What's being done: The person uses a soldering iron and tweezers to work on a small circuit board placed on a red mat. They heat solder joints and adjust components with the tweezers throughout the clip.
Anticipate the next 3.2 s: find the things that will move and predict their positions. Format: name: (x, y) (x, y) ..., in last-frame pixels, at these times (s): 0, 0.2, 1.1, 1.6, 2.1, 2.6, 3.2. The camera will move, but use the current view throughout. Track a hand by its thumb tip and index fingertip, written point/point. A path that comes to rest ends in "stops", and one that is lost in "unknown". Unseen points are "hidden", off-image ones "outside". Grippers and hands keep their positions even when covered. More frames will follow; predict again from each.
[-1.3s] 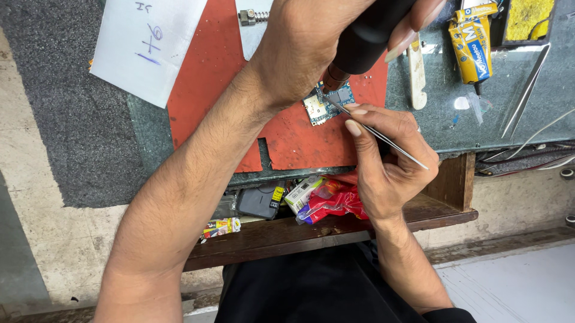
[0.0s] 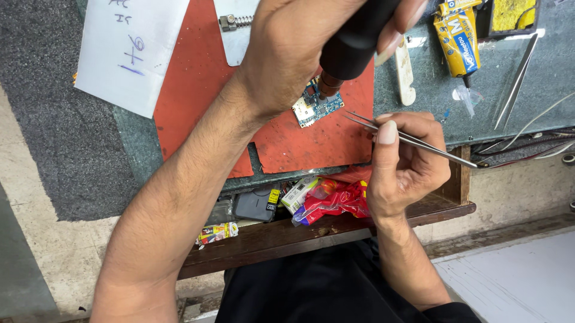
black hot air soldering tool: (350, 47) (355, 47) (358, 46) (367, 41) (375, 46) (371, 44) (362, 46)
left hand: outside/(390, 31) outside/(396, 29) outside/(395, 26) outside/(417, 10) outside/(420, 22) outside/(416, 18) outside/(405, 18)
right hand: (389, 125)/(389, 128) (390, 126)/(389, 129) (384, 123)/(386, 121) (378, 123)/(385, 117) (380, 123)/(383, 119) (383, 123)/(387, 119) (383, 126)/(386, 122)

